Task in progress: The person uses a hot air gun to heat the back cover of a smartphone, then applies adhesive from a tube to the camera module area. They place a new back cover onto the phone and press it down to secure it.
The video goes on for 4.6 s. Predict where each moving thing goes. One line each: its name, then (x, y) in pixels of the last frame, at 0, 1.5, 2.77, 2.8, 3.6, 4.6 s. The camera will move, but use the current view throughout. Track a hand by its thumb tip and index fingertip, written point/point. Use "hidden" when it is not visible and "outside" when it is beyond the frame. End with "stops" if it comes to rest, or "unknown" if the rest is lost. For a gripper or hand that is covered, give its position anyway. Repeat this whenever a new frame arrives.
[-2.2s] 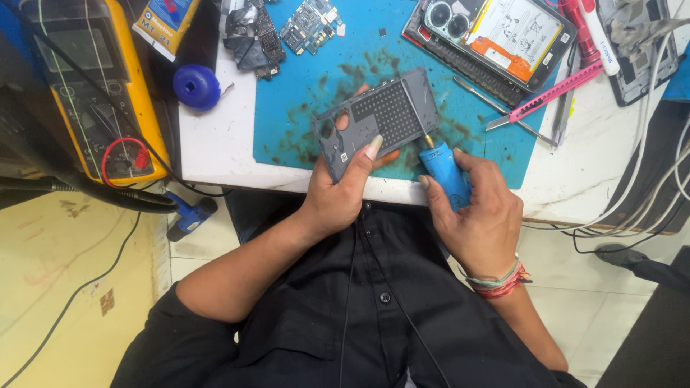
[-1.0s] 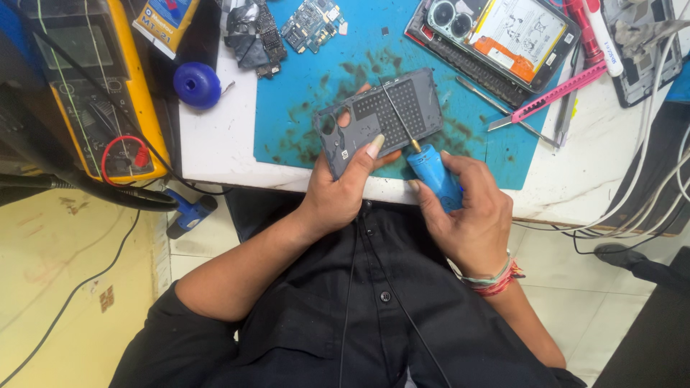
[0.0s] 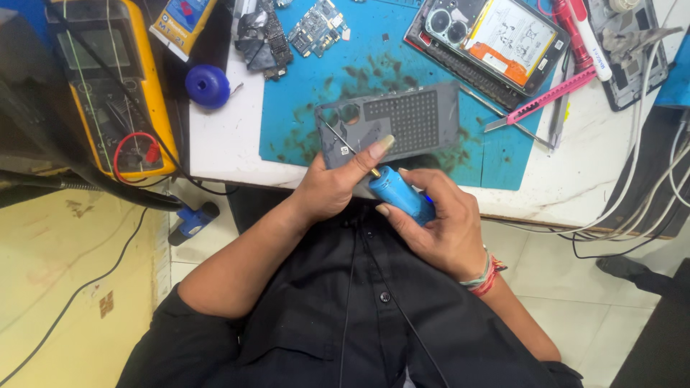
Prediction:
gray phone back cover: (388, 127) (391, 138) (388, 132) (387, 131) (388, 136) (406, 123)
blue rotary tool with metal rod: (400, 194) (418, 180) (416, 180) (415, 179) (414, 186) (425, 176)
left hand: (379, 145)/(389, 127) (362, 134)/(380, 82) (361, 131)/(376, 77) (361, 131)/(376, 76) (362, 138)/(375, 79) (375, 111)/(385, 72)
right hand: (384, 209)/(405, 176) (400, 188)/(430, 161) (399, 190)/(424, 162) (398, 190)/(424, 162) (397, 193)/(422, 167) (408, 183)/(436, 156)

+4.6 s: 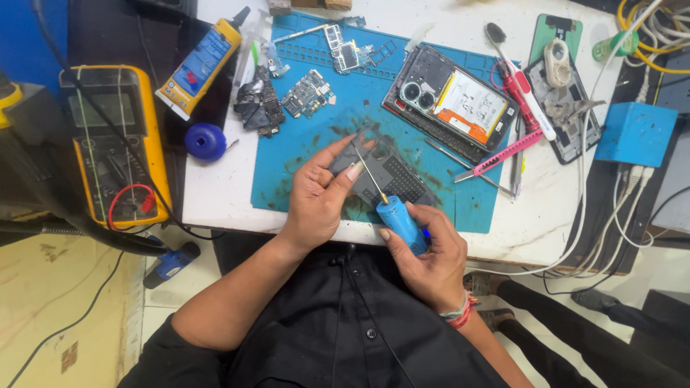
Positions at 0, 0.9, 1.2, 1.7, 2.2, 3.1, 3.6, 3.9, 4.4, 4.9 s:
gray phone back cover: (383, 178) (367, 176) (369, 175) (365, 174) (368, 175) (379, 246) (467, 224) (514, 229) (572, 225) (570, 205)
blue rotary tool with metal rod: (401, 224) (402, 224) (398, 225) (396, 227) (394, 226) (579, 205) stops
open smartphone with exposed battery: (454, 99) (454, 99) (454, 99) (454, 99) (454, 99) (454, 99) (455, 103) (452, 101) (413, 137) (404, 146)
left hand: (355, 169)/(363, 136) (352, 168)/(360, 131) (353, 176)/(361, 133) (349, 185)/(364, 130) (309, 137)/(354, 120) (341, 164)/(359, 167) (451, 113)/(485, 44) (435, 135)/(482, 60) (409, 181)/(433, 108) (400, 193)/(423, 125)
right hand: (387, 230)/(410, 206) (386, 230)/(411, 206) (382, 233)/(405, 207) (378, 236)/(399, 210) (378, 238)/(397, 211) (424, 238)/(436, 196) (467, 199)/(469, 181) (511, 213)/(511, 206) (545, 209)/(541, 209) (552, 191)/(545, 193)

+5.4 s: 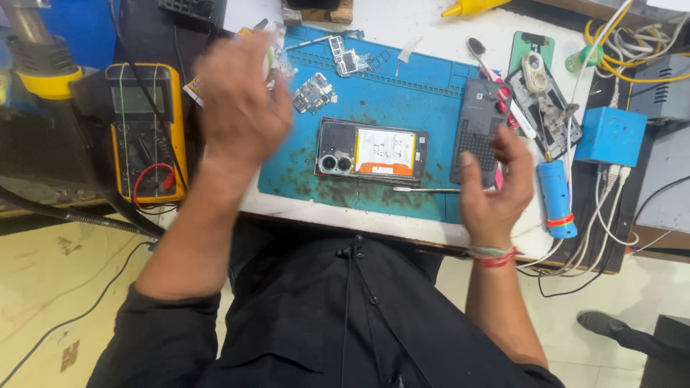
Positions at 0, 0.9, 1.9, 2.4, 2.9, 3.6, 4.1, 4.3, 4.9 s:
gray phone back cover: (481, 131) (460, 116) stops
yellow and blue adhesive tube: (210, 73) (369, 197) (380, 133) (363, 116) (389, 106) (468, 117) (477, 143) (476, 154) (475, 166)
left hand: (283, 79)/(270, 38) (317, 167)/(338, 146) (355, 184)/(332, 192) (357, 181)/(340, 184) (360, 182)/(344, 180) (361, 181)/(344, 184) (363, 180)/(344, 183) (362, 180)/(343, 183) (360, 187)/(336, 193)
right hand: (470, 155)/(502, 129) (391, 206)/(378, 190) (389, 138)/(392, 127) (369, 118)/(375, 106) (397, 103)/(403, 94) (478, 114)/(485, 109) (487, 142)/(494, 140) (486, 153)/(492, 150) (490, 168)/(492, 158)

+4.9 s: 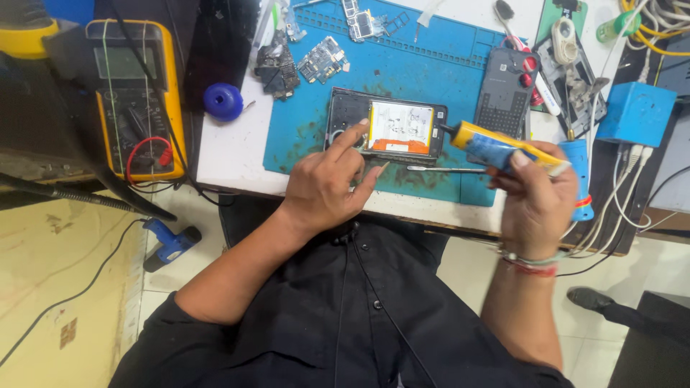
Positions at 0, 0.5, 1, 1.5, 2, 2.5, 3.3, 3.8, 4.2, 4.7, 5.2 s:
yellow and blue adhesive tube: (505, 153) (364, 121) (342, 126) (324, 147) (329, 181) (363, 185) (447, 171) (482, 175) (494, 170) (480, 130) (483, 169)
left hand: (374, 171)/(348, 177) (341, 163)/(303, 152) (335, 155)/(303, 151) (326, 152)/(301, 150) (322, 156)/(299, 153) (329, 160)/(302, 155) (333, 161)/(312, 162) stops
right hand: (520, 156)/(523, 143) (366, 132)/(372, 109) (356, 148)/(341, 115) (353, 180)/(317, 138) (352, 211)/(321, 174) (379, 197)/(362, 174) (451, 174)/(457, 160) (486, 178)/(493, 169) (495, 170)/(505, 162) (480, 136)/(493, 126) (487, 167)/(498, 163)

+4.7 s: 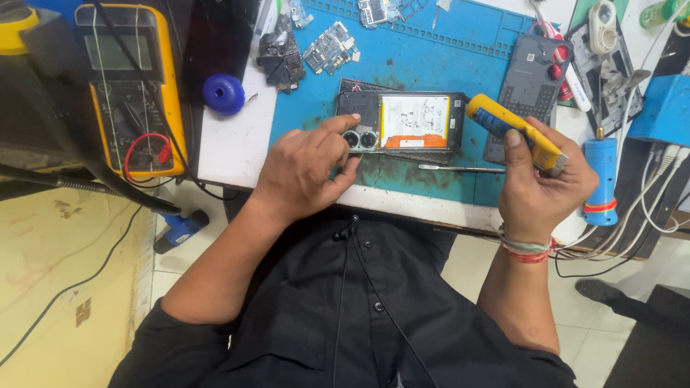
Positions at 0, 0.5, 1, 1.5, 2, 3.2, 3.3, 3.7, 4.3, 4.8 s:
yellow and blue adhesive tube: (513, 131) (513, 176) (419, 155) (408, 159) (410, 165) (431, 155) (430, 152) (408, 150) (395, 160) (412, 158)
right hand: (514, 138)/(528, 128) (517, 174)/(530, 169) (419, 157)/(427, 143) (410, 160)/(419, 148) (410, 167)/(419, 155) (431, 154)/(441, 143) (429, 151)/(440, 141) (409, 149)/(418, 137) (393, 161)/(401, 146) (413, 157)/(424, 144)

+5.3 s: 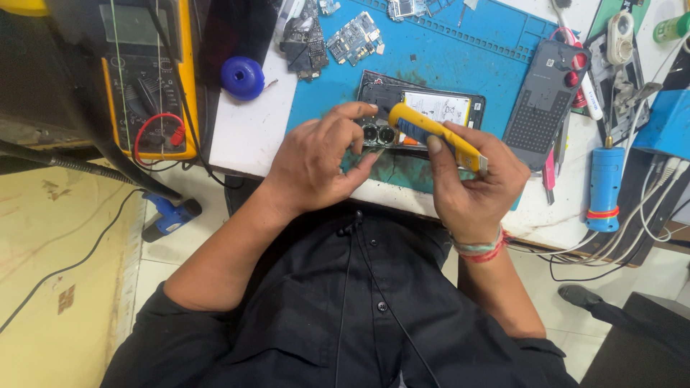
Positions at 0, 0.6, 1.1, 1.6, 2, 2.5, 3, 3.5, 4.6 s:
gray phone back cover: (543, 106) (543, 106) (543, 106) (543, 106) (543, 106) (543, 106) (543, 106) (543, 106) (569, 129)
yellow and blue adhesive tube: (434, 137) (464, 143) (431, 181) (434, 188) (433, 188) (434, 200) (419, 220) (538, 71) (554, 40)
left hand: (372, 157)/(350, 144) (344, 149)/(332, 145) (336, 114)/(383, 128) (344, 125)/(390, 135) (348, 125)/(394, 137) (353, 126)/(393, 134) (373, 133)/(416, 141) (354, 147)/(363, 92) (425, 202)/(439, 171)
right hand: (434, 137)/(448, 126) (468, 144)/(477, 136) (472, 181)/(447, 174) (470, 186)/(446, 178) (470, 186)/(447, 179) (459, 220)/(459, 195) (418, 242)/(439, 226) (570, 121)/(532, 74) (589, 156)/(564, 167)

